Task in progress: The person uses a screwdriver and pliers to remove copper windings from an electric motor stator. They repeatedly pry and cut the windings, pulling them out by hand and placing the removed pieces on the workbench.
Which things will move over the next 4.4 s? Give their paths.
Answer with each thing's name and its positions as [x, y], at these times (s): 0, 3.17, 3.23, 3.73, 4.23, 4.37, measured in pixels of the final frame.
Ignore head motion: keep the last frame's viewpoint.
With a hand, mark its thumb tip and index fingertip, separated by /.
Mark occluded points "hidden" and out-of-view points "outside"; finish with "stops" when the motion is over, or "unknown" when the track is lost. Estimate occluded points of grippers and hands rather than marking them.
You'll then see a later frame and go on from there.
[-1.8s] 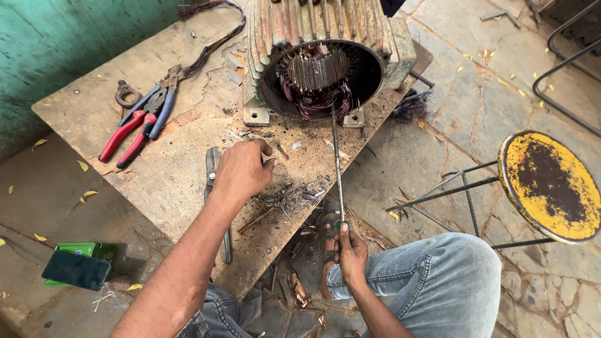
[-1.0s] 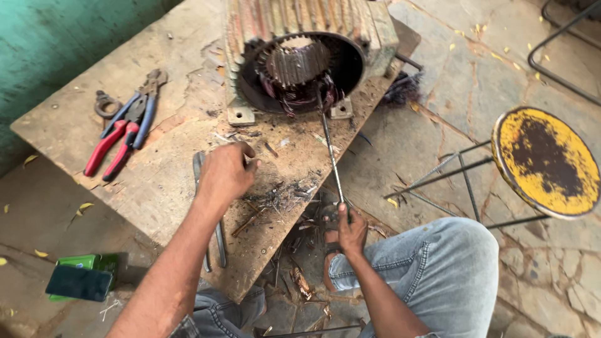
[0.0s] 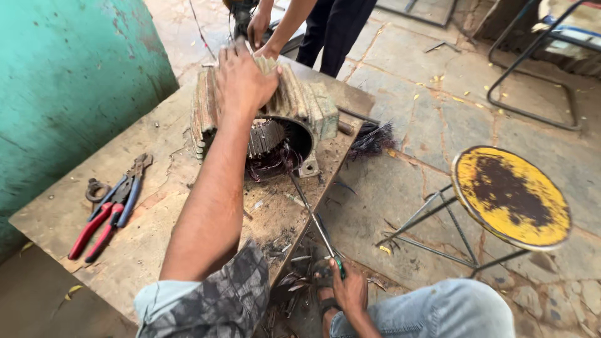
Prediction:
green-handled screwdriver: [316, 223] [277, 218] [277, 225] [281, 220] [294, 292] [295, 293]
left hand: [281, 64]/[241, 36] [276, 71]/[254, 73] [276, 69]/[253, 69] [279, 73]/[247, 57] [194, 90]/[174, 80] [144, 155]/[149, 155]
right hand: [332, 259]/[339, 262] [304, 241]/[294, 261] [301, 252]/[289, 274] [307, 248]/[299, 275] [316, 332]/outside outside/[324, 336]

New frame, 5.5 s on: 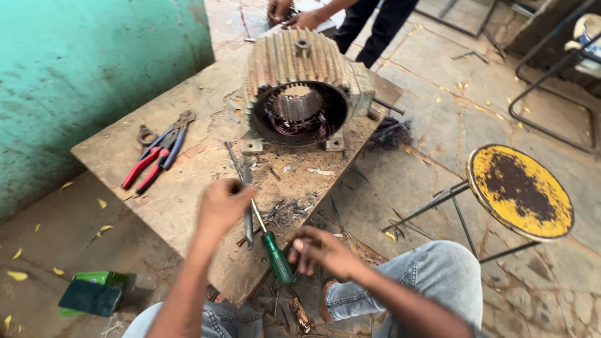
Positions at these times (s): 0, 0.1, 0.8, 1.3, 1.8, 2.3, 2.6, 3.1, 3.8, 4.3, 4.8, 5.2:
grey metal snips: [248, 195] [277, 182] [319, 180] [318, 164] [305, 142] [304, 144] [304, 145] [300, 145] [306, 146] [277, 173] [231, 165] [220, 172]
left hand: [252, 190]/[248, 203] [280, 189]/[277, 196] [329, 205]/[320, 204] [333, 183]/[316, 193] [320, 148]/[319, 171] [318, 155]/[319, 164] [320, 152]/[315, 161] [321, 140]/[313, 158] [328, 141]/[317, 157] [294, 171]/[287, 186] [242, 158]/[251, 167] [235, 163]/[238, 179]
right hand: [299, 243]/[292, 240] [300, 240]/[291, 238] [316, 246]/[325, 232] [327, 219]/[340, 216] [315, 181]/[316, 181] [313, 179]/[314, 176] [314, 181]/[310, 188] [307, 179]/[308, 184] [313, 172]/[315, 183] [318, 167]/[311, 166] [295, 131]/[302, 118] [310, 149]/[319, 136]

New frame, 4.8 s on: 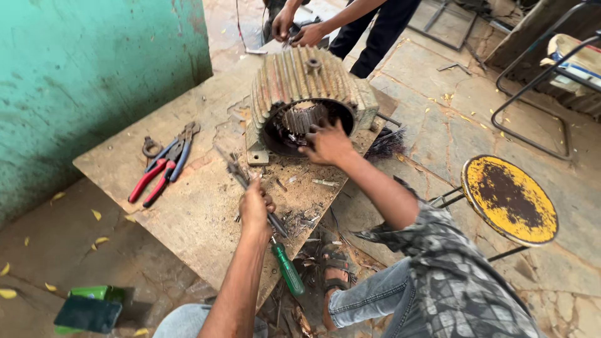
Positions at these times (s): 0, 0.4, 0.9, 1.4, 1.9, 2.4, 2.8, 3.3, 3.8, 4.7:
grey metal snips: [250, 188] [244, 197] [238, 199] [235, 199] [230, 194] [229, 196] [231, 196] [225, 192] [224, 194] [230, 200]
left hand: [256, 179]/[264, 187] [250, 184]/[253, 200] [244, 187]/[251, 201] [242, 186]/[247, 199] [235, 182]/[243, 194] [235, 184]/[240, 197] [238, 182]/[244, 194] [232, 180]/[237, 193] [231, 179]/[235, 193] [237, 185]/[239, 198]
right hand: [304, 151]/[310, 137] [319, 167]/[326, 154] [300, 147]/[310, 144] [305, 148]/[306, 137] [299, 149]/[302, 144] [292, 148]/[297, 141] [286, 148]/[295, 142] [291, 146]/[301, 143] [290, 150]/[294, 148] [302, 151]/[310, 147]

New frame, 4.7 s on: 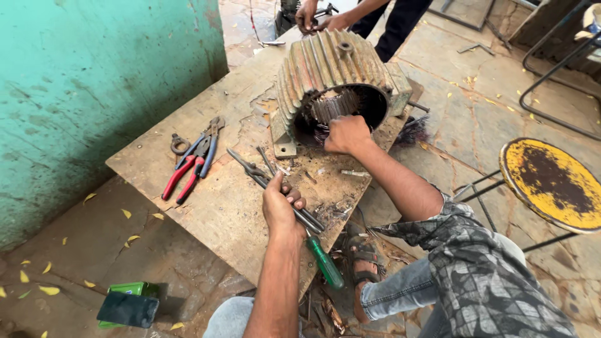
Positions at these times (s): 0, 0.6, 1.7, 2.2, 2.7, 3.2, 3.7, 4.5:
green-handled screwdriver: [307, 233] [307, 233] [307, 233] [297, 216] [314, 227] [359, 229] [362, 208] [347, 203]
grey metal snips: [270, 187] [273, 184] [276, 195] [266, 195] [251, 198] [256, 201] [262, 199] [251, 203]
left hand: [277, 171]/[280, 185] [281, 171]/[286, 186] [287, 180]/[288, 193] [283, 188]/[285, 194] [273, 199]/[270, 206] [276, 216]/[264, 219] [277, 210]/[264, 218] [297, 200]/[279, 191]
right hand: [333, 136]/[341, 132] [308, 156]/[317, 151] [324, 168]/[332, 159] [322, 265]/[328, 273] [345, 278]/[344, 277] [378, 290]/[379, 286] [374, 263]/[377, 264] [353, 248]/[356, 246]

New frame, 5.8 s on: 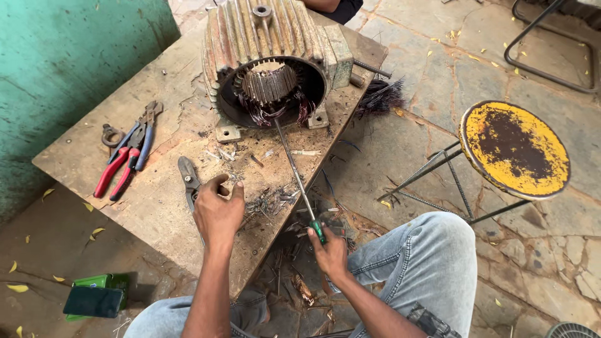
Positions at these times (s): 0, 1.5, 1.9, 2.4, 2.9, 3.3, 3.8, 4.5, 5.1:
green-handled screwdriver: [300, 186] [296, 201] [289, 165] [298, 229] [255, 229] [258, 221] stops
grey metal snips: [193, 190] [193, 190] [193, 190] [193, 190] [213, 192] [272, 188] [300, 170] [302, 142] [296, 129]
left hand: [237, 191]/[223, 180] [214, 206]/[203, 221] [217, 214]/[194, 225] [212, 218]/[194, 222] [216, 201]/[211, 203] [273, 203]/[271, 194] [306, 192]/[299, 189] [308, 145]/[316, 166] [316, 135]/[314, 143]
right hand: [311, 232]/[316, 234] [305, 230]/[291, 223] [303, 176]/[282, 182] [304, 283]/[297, 276] [278, 279]/[288, 264] [281, 245]/[284, 230] [295, 230]/[302, 224] [313, 184]/[313, 176] [311, 163]/[314, 164]

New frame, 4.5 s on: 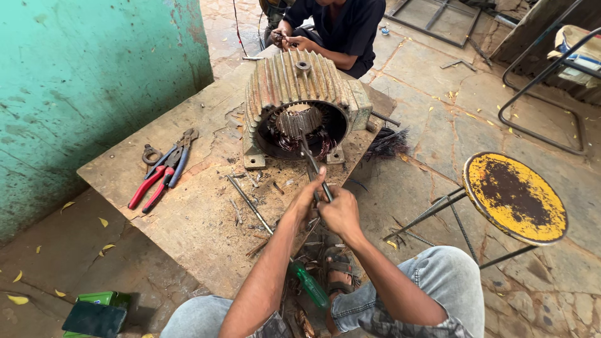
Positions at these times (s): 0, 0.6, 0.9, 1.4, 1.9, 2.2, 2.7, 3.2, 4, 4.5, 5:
grey metal snips: [314, 171] [305, 160] [308, 162] [310, 165] [314, 164] [295, 177] [252, 198] [236, 199] [210, 204] [205, 195] [217, 192]
left hand: [319, 173]/[324, 194] [324, 167]/[321, 174] [331, 165]/[323, 175] [332, 164]/[325, 177] [332, 167]/[320, 180] [307, 183]/[308, 191] [269, 208]/[268, 218] [258, 202]/[260, 210] [236, 198]/[235, 209] [232, 190]/[231, 199] [241, 190]/[238, 197]
right hand: [322, 208]/[322, 200] [319, 191]/[322, 192] [321, 192]/[317, 198] [318, 191]/[319, 200] [325, 191]/[321, 196] [316, 193]/[316, 192] [296, 159]/[299, 138] [299, 162]/[313, 147] [279, 150]/[300, 137] [282, 151]/[295, 146] [275, 147]/[289, 148]

